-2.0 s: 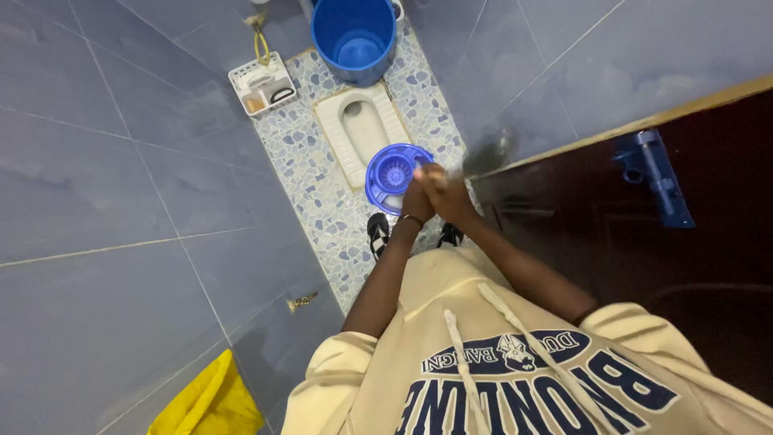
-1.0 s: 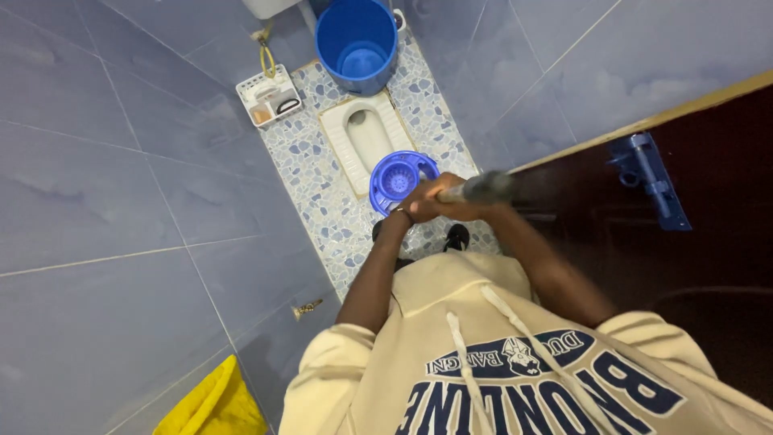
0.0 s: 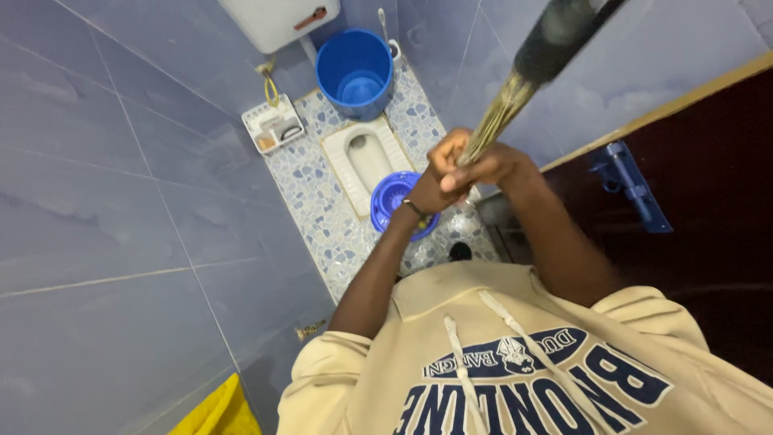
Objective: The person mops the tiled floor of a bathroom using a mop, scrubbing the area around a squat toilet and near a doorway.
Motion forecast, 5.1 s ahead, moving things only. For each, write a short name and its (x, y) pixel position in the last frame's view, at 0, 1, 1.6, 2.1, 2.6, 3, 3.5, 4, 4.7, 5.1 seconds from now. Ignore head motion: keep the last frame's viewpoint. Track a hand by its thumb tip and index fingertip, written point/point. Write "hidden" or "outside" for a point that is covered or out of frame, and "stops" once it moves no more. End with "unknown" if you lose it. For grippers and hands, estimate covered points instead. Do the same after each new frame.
string mop with wood-patterned handle: (466, 157) (440, 152) (451, 165) (435, 172) (445, 156) (424, 117) (442, 105) (456, 168) (441, 154) (448, 151)
left hand: (465, 188)/(465, 177) (451, 163)/(431, 139) (456, 188)/(452, 183) (437, 194)/(432, 181) (457, 155)/(445, 175) (439, 131)/(431, 125) (442, 130)/(443, 130) (451, 192)/(449, 186) (454, 172)/(443, 158) (446, 164)/(439, 172)
right hand: (450, 184)/(467, 174) (430, 143)/(433, 139) (429, 197)/(439, 189) (415, 163)/(420, 175) (422, 99)/(452, 132) (386, 97)/(416, 137) (408, 86)/(431, 124) (423, 169)/(444, 184) (429, 119)/(451, 148) (422, 128)/(436, 161)

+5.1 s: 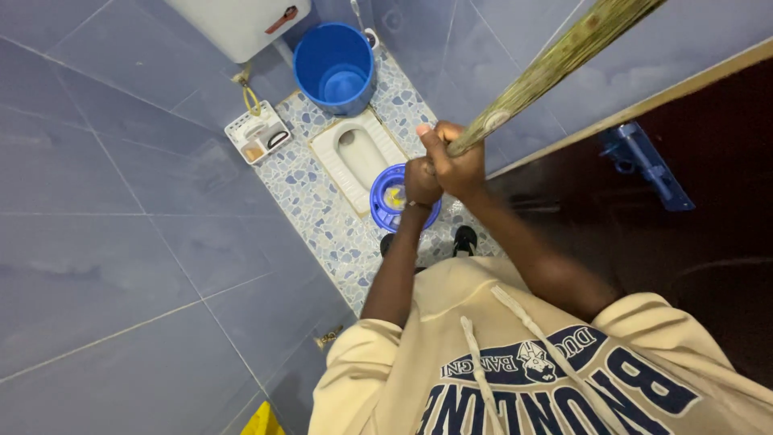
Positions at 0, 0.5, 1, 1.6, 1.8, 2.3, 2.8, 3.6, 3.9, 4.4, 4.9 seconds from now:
string mop with wood-patterned handle: (452, 150) (414, 147) (426, 145) (467, 146) (451, 133) (387, 88) (399, 97) (441, 64) (432, 83) (491, 74) (446, 134)
left hand: (450, 162)/(443, 170) (421, 147)/(412, 141) (425, 163)/(417, 166) (450, 165)/(445, 165) (448, 147)/(445, 138) (409, 100)/(397, 100) (419, 98)/(399, 87) (447, 75)/(450, 61) (442, 75)/(440, 62) (492, 82)/(493, 88) (445, 149)/(443, 144)
right hand: (425, 131)/(442, 164) (388, 105)/(407, 134) (401, 121)/(409, 150) (461, 116)/(460, 149) (433, 120)/(443, 141) (355, 110)/(394, 114) (364, 109)/(408, 113) (416, 53)/(431, 83) (399, 73)/(419, 92) (466, 15)/(484, 69) (421, 127)/(436, 148)

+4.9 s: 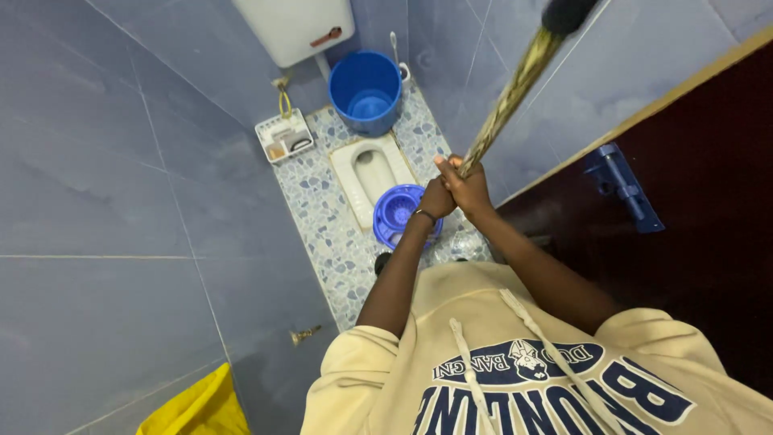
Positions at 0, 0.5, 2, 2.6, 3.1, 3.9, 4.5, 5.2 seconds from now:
string mop with wood-patterned handle: (463, 173) (472, 190) (373, 174) (459, 211) (533, 285) (573, 340) outside outside
left hand: (461, 188)/(460, 183) (472, 208)/(467, 199) (402, 185)/(390, 165) (472, 221)/(466, 217) (537, 284)/(543, 263) (581, 344)/(586, 308) outside outside
right hand: (438, 161)/(450, 182) (450, 184)/(457, 198) (329, 162)/(363, 192) (420, 191)/(449, 242) (531, 249)/(531, 286) (593, 301)/(595, 318) (471, 390)/(474, 388) outside

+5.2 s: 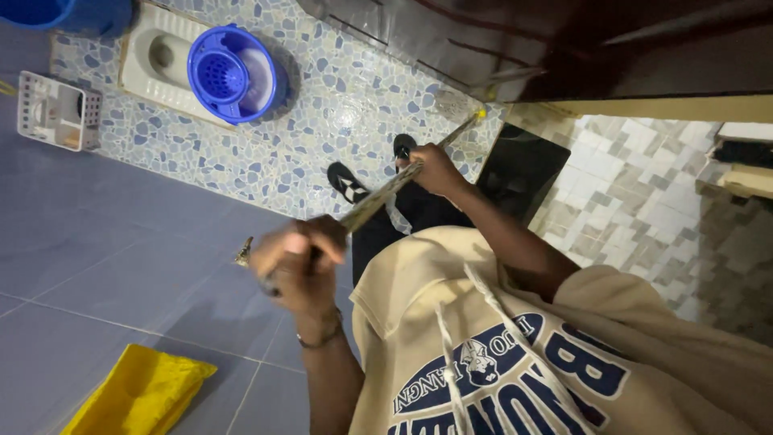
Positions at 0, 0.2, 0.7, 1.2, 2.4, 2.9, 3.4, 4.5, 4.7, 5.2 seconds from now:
string mop with wood-patterned handle: (405, 175) (403, 191) (320, 198) (367, 197) (391, 186) (396, 142) (380, 154) (414, 168) (438, 164) (426, 137)
left hand: (286, 241)/(328, 255) (331, 325)/(360, 333) (276, 361)/(298, 349) (249, 292)/(295, 301) (293, 252)/(322, 257) (496, 260)/(490, 263) (319, 251)/(344, 266) (389, 265)/(398, 274) (420, 250)/(433, 261) (541, 225)/(516, 235)
right hand: (402, 169)/(414, 171) (395, 174)/(413, 182) (317, 186)/(332, 184) (382, 184)/(384, 181) (399, 168)/(411, 175) (370, 145)/(377, 138) (377, 169)/(373, 154) (394, 169)/(407, 164) (424, 164)/(424, 160) (394, 135)/(405, 126)

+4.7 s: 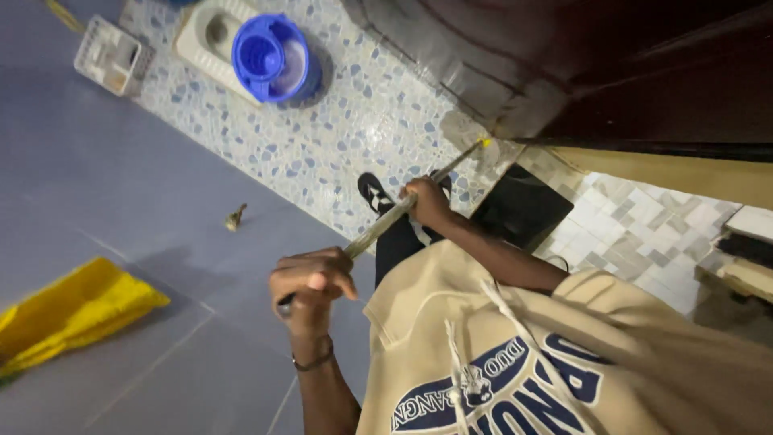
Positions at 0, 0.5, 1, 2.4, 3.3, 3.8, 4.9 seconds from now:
string mop with wood-patterned handle: (403, 205) (401, 177) (393, 214) (425, 222) (374, 196) (421, 206) (424, 208)
left hand: (319, 286)/(345, 299) (472, 292)/(448, 295) (283, 304)/(316, 292) (374, 331)/(392, 326) (303, 276)/(311, 300) (465, 339)/(446, 340) (468, 343)/(457, 340)
right hand: (406, 202)/(407, 198) (382, 167)/(395, 162) (398, 200)/(411, 202) (427, 191)/(436, 204) (382, 189)/(384, 180) (411, 170)/(424, 182) (414, 170)/(425, 182)

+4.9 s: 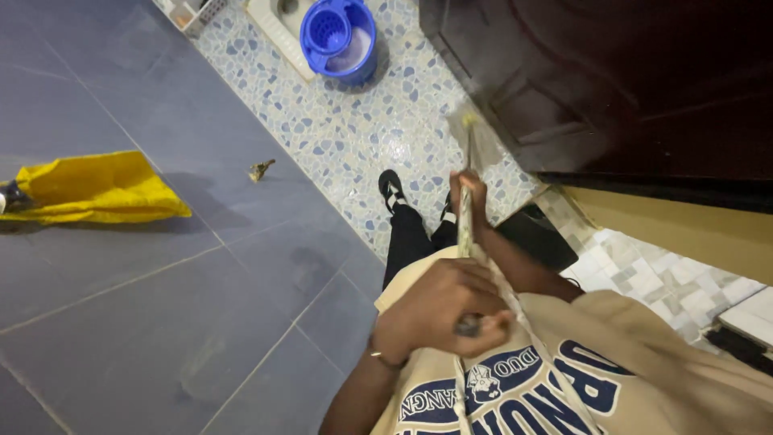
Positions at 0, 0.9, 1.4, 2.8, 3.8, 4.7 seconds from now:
string mop with wood-patterned handle: (465, 208) (430, 207) (436, 164) (423, 157) (420, 157) (428, 175)
left hand: (501, 326)/(488, 322) (348, 250)/(375, 257) (458, 255)/(457, 259) (407, 234)/(397, 237) (448, 240)/(431, 247) (438, 269)/(425, 272)
right hand: (452, 179)/(459, 194) (430, 199)/(441, 208) (423, 159)/(435, 158) (413, 157)/(425, 156) (404, 156)/(416, 156) (428, 166)/(433, 182)

